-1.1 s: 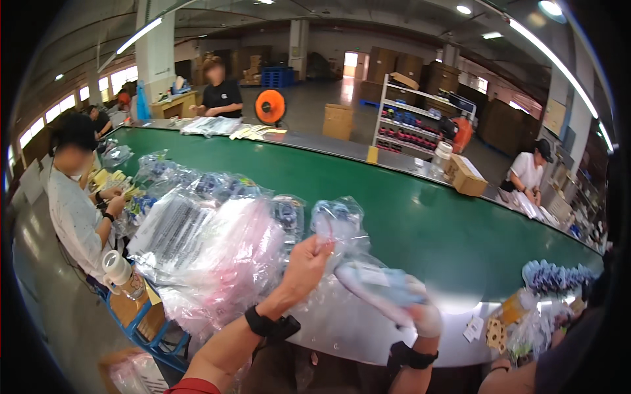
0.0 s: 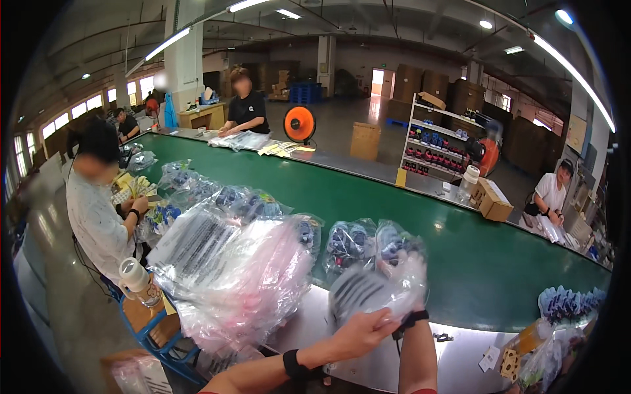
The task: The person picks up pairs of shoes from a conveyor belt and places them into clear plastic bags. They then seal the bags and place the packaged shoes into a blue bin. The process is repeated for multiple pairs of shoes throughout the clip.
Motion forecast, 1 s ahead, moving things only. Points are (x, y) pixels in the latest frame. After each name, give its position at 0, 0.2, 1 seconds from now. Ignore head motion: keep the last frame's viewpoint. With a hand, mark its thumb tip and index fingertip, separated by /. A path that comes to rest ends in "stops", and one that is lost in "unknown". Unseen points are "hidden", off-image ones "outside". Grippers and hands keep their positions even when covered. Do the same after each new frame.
bagged pair of blue shoes: (399, 251) (388, 268) (388, 268)
clear plastic bag with black print: (367, 295) (355, 306) (329, 328)
left hand: (394, 325)/(388, 322) (372, 323)/(371, 327) (307, 319)/(312, 317)
right hand: (383, 267)/(395, 260) (383, 304)/(382, 299) (400, 336)/(395, 335)

